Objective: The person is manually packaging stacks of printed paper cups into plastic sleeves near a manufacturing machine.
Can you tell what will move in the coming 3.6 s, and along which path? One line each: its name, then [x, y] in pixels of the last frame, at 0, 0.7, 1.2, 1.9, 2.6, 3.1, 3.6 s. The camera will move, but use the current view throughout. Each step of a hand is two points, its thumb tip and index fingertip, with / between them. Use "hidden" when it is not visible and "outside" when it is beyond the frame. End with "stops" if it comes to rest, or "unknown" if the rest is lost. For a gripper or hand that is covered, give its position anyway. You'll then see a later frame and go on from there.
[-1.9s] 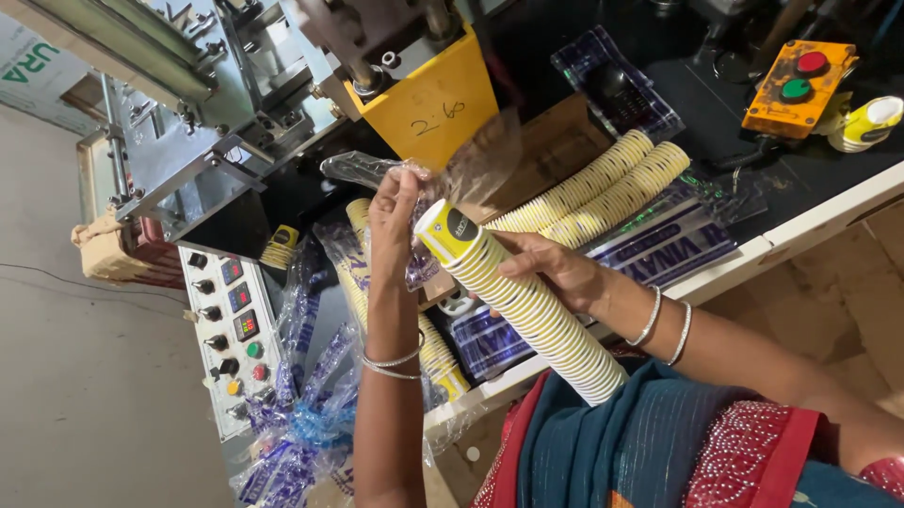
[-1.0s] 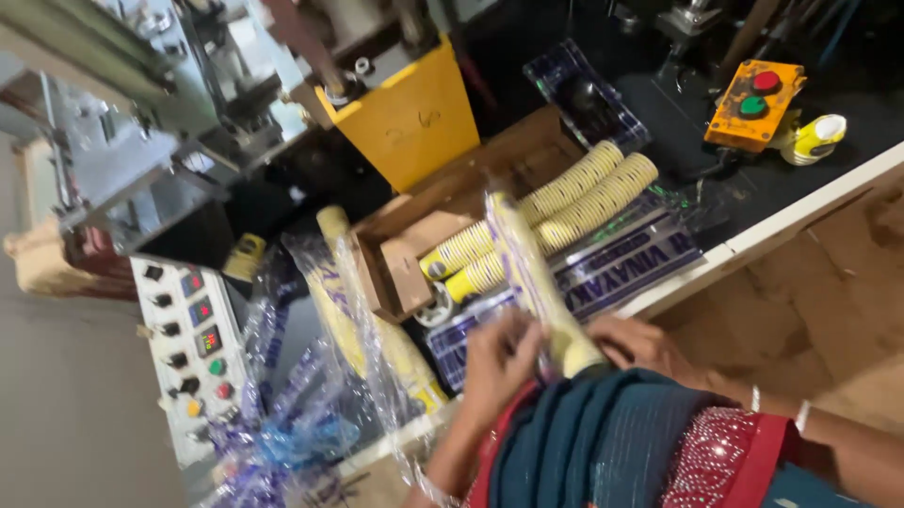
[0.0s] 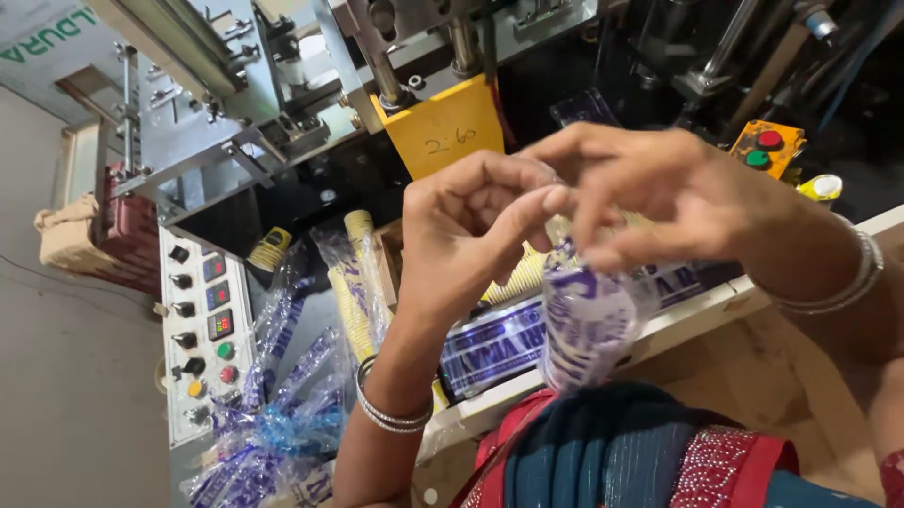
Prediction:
stack of yellow paper cups: [586, 317] [491, 241] [527, 212] [584, 276] outside [639, 50] [708, 220]
clear printed plastic sleeve: [583, 303] [498, 209] [508, 170] [579, 255] outside [626, 37] [685, 207]
left hand: [550, 193]/[548, 184] [426, 191]/[415, 180] [448, 199]/[372, 121] [609, 273]/[629, 239] outside [574, 22]/[594, 14] [654, 187]/[664, 182]
right hand: [595, 256]/[587, 238] [571, 115]/[574, 96] [569, 90]/[534, 90] [653, 183]/[620, 176] [673, 45]/[673, 28] [693, 25]/[703, 3] [687, 241]/[738, 227]

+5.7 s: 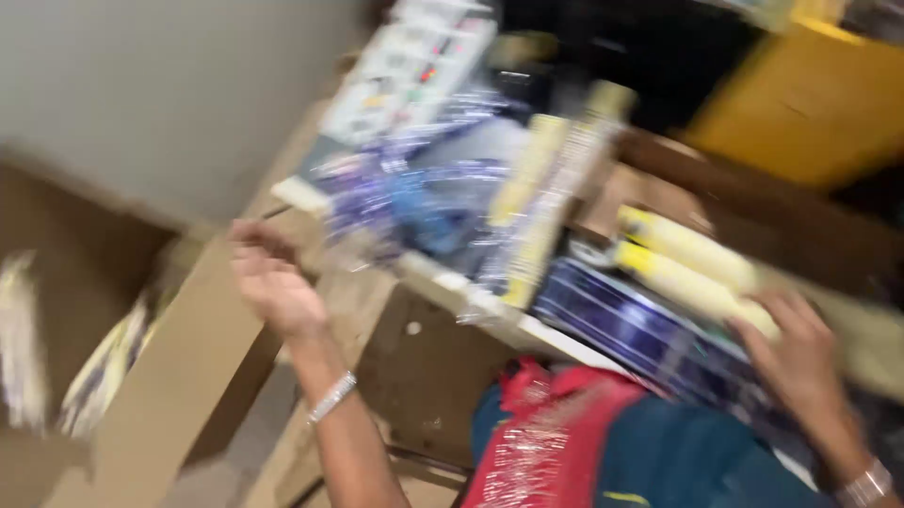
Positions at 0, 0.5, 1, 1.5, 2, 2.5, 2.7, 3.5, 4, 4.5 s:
stack of yellow paper cups: [706, 296] [765, 372] [790, 269] [736, 242] [699, 227] [699, 210] stops
short stack of yellow paper cups: hidden hidden hidden hidden [839, 312] [666, 297] [678, 306] stops
bundle of plastic sleeves: [403, 198] [403, 198] [403, 198] [403, 198] [403, 198] [403, 198] [387, 189] [414, 206] stops
left hand: [262, 265]/[258, 241] [641, 316]/[674, 294] [690, 242]/[739, 200] [748, 275]/[809, 260] [725, 276]/[782, 259] [495, 261]/[508, 241] [372, 222]/[372, 202] [425, 226]/[412, 189] [449, 226]/[438, 177] [427, 211]/[442, 193]
right hand: [744, 326]/[760, 303] [880, 441]/outside [873, 334]/outside [855, 314]/outside [843, 327]/[886, 300] [668, 301]/[690, 267] [578, 255]/[583, 234] [624, 216]/[612, 200] [616, 217]/[603, 222] [615, 195]/[610, 203]

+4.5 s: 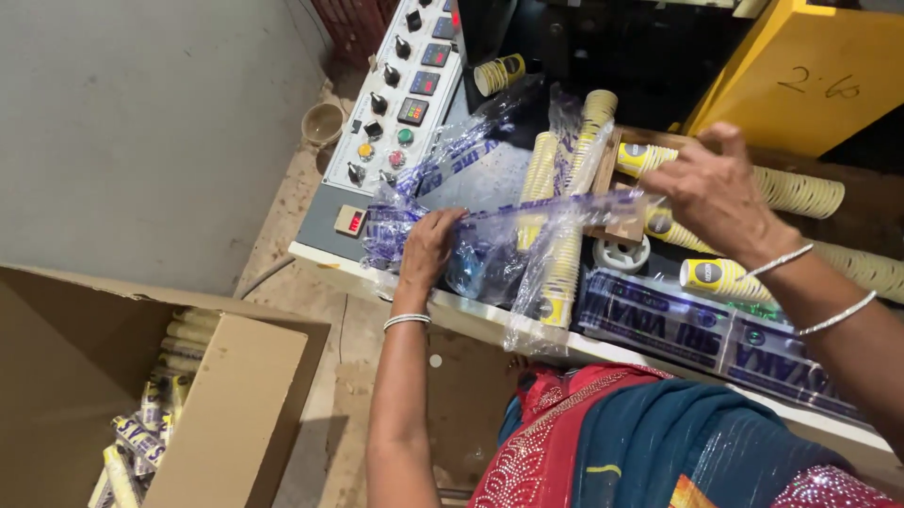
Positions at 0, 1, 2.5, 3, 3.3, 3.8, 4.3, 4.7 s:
stack of yellow paper cups: [763, 186] [763, 186] [763, 186] [763, 186] [763, 186] [737, 197] [797, 295] [777, 322]
clear printed plastic sleeve: [551, 209] [632, 147] [777, 281] [732, 267] [693, 270] [670, 301] [730, 230] [717, 195]
bundle of plastic sleeves: [438, 233] [454, 231] [467, 225] stops
left hand: [449, 232]/[462, 210] [454, 216]/[447, 223] [641, 189]/[643, 199] [651, 194]/[650, 210] [644, 207]/[648, 216] [655, 189]/[645, 192] [713, 173]/[714, 162] [692, 151]/[690, 159]
right hand: [653, 182]/[648, 190] [735, 122]/[726, 126] outside [801, 323]/[841, 296] [705, 324]/[712, 290] [797, 232]/[817, 200] [841, 310]/[800, 263] [794, 263]/[748, 236]

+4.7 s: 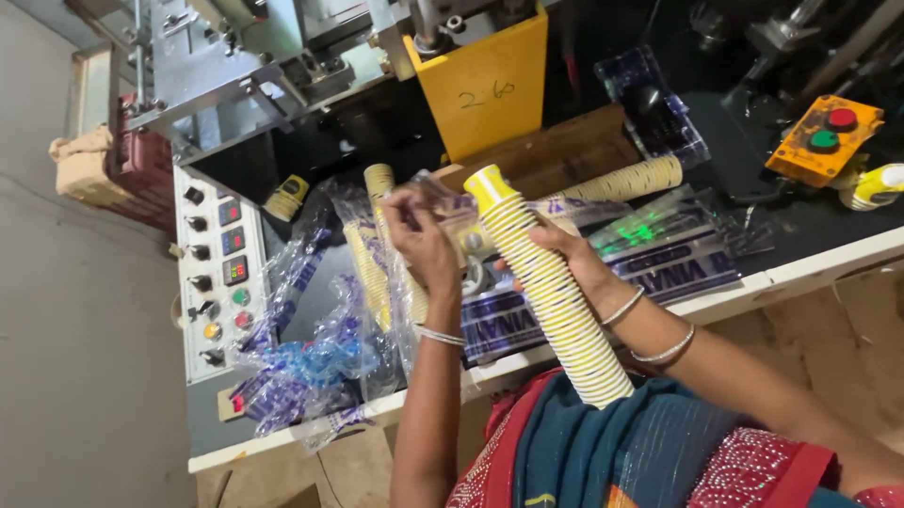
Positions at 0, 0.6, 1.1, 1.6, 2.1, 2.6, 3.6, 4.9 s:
stack of yellow paper cups: [548, 289] [542, 310] [569, 298] [585, 244] [598, 272] [588, 289] [630, 324] [722, 254]
clear printed plastic sleeve: [459, 212] [503, 195] [565, 286] [582, 240] [613, 242] [602, 274] [619, 298] [709, 228]
left hand: [414, 196]/[419, 201] [453, 187]/[449, 186] [602, 387]/[607, 391] [699, 263]/[669, 274] [617, 295]/[596, 175] [590, 337]/[607, 236] [544, 227]/[563, 189] [735, 221]/[738, 205]
right hand: [532, 234]/[500, 227] [514, 254]/[491, 253] [596, 335]/[587, 314] [646, 314]/[647, 286] [646, 285]/[623, 241] [734, 298]/[682, 250] [696, 280]/[661, 260] [795, 221]/[772, 182]

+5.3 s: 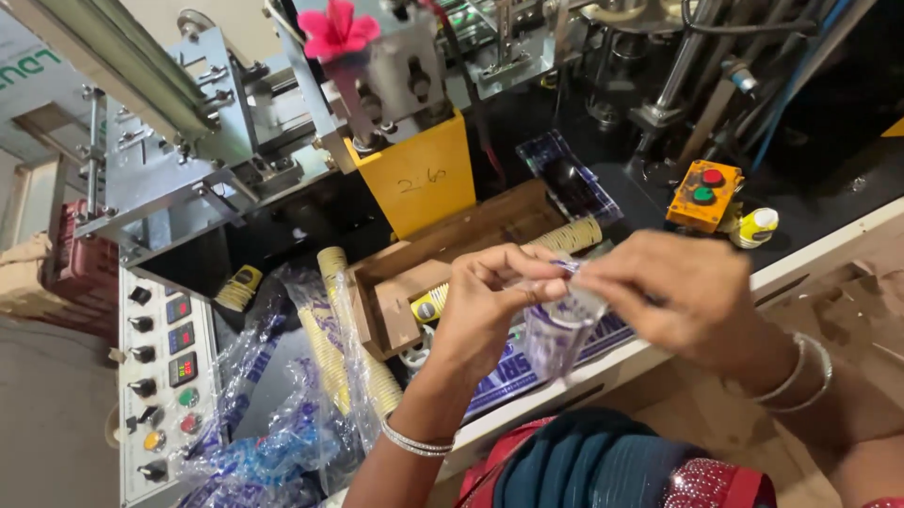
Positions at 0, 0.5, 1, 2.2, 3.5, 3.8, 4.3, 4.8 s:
stack of yellow paper cups: [561, 322] [564, 328] [457, 408] hidden hidden hidden hidden hidden
stack of yellow paper cups: [558, 243] [558, 243] [558, 243] [515, 274] [412, 260] stops
short stack of yellow paper cups: [482, 307] [482, 307] [482, 307] [482, 307] [470, 295] [444, 297] [431, 299] [431, 299]
clear printed plastic sleeve: [562, 308] [564, 310] [452, 395] hidden hidden hidden hidden hidden
bundle of plastic sleeves: [268, 459] [268, 459] [268, 459] [268, 459] [268, 459] [268, 459] [226, 487] [253, 451]
left hand: [562, 288]/[552, 278] [547, 294]/[529, 275] [416, 403]/[391, 377] [420, 322]/[421, 289] [441, 323]/[444, 297] [422, 356]/[413, 331] [257, 473]/[224, 464] [271, 443]/[263, 424]
right hand: [588, 269]/[589, 254] [537, 369]/[565, 271] [508, 352]/[509, 346] [584, 235]/[593, 225] [503, 301]/[491, 277] [485, 304]/[497, 260] [270, 407]/[238, 397] [308, 382]/[317, 366]

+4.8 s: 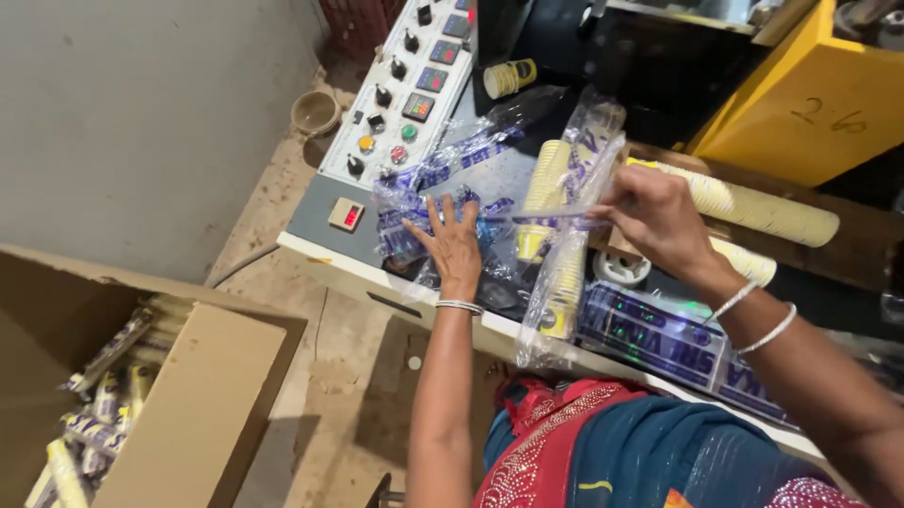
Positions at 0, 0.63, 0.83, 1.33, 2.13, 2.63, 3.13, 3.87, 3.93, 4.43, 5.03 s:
stack of yellow paper cups: [734, 205] [734, 205] [734, 205] [734, 205] [734, 205] [734, 205] [734, 205] [734, 205] [734, 205] [725, 213] [815, 257]
clear printed plastic sleeve: [544, 219] [552, 206] [605, 204] [828, 203] [763, 246] [748, 266] [738, 292] [678, 279] [684, 285] [681, 279] [757, 291]
bundle of plastic sleeves: [452, 219] [440, 205] [442, 194] [449, 202] stops
left hand: [463, 225]/[470, 206] [493, 223]/[493, 193] [480, 233]/[483, 201] [597, 165]/[595, 144] [662, 131]/[667, 118] [699, 230]/[715, 228] [683, 284]/[684, 300] [648, 203]/[640, 219] [649, 208]/[639, 222] [656, 203]/[630, 184] [715, 174]/[715, 166]
right hand: [589, 220]/[613, 215] [598, 182]/[615, 188] [691, 177]/[701, 189] outside outside [831, 296]/[840, 301] [776, 314]/[780, 277] [739, 326]/[733, 325] [758, 327]/[751, 329] [854, 276]/[863, 250] [846, 319]/[824, 302]

